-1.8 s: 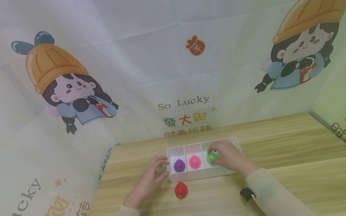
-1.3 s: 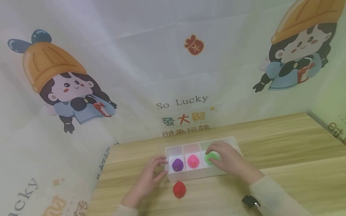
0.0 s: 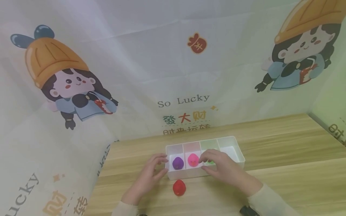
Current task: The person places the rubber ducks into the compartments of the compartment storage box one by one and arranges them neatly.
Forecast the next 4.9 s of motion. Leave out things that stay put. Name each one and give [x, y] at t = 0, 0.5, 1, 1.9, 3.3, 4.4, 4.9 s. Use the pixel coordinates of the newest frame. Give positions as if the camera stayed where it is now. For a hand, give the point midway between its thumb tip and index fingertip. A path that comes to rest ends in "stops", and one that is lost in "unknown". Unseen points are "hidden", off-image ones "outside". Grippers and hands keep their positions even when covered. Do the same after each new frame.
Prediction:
right hand: [194, 161] [190, 170] [182, 178] [175, 179] [173, 183] [175, 180] [177, 179]

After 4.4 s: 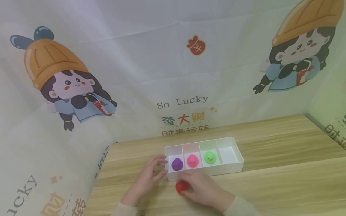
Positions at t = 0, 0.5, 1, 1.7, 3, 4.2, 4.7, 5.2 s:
red rubber duck: [182, 187] [184, 185] [186, 184] [190, 182] [201, 172] [215, 163] [219, 159] [224, 158]
right hand: [174, 181] [176, 180] [178, 179] [183, 177] [194, 169] [207, 160] [211, 158] [217, 156]

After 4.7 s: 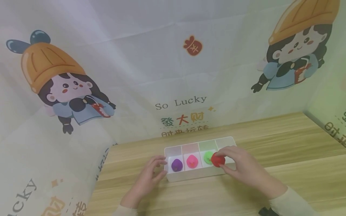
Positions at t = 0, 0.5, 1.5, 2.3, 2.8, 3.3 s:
red rubber duck: [218, 160] [223, 158] [229, 154] stops
right hand: [210, 158] [216, 156] [221, 152] [217, 150] stops

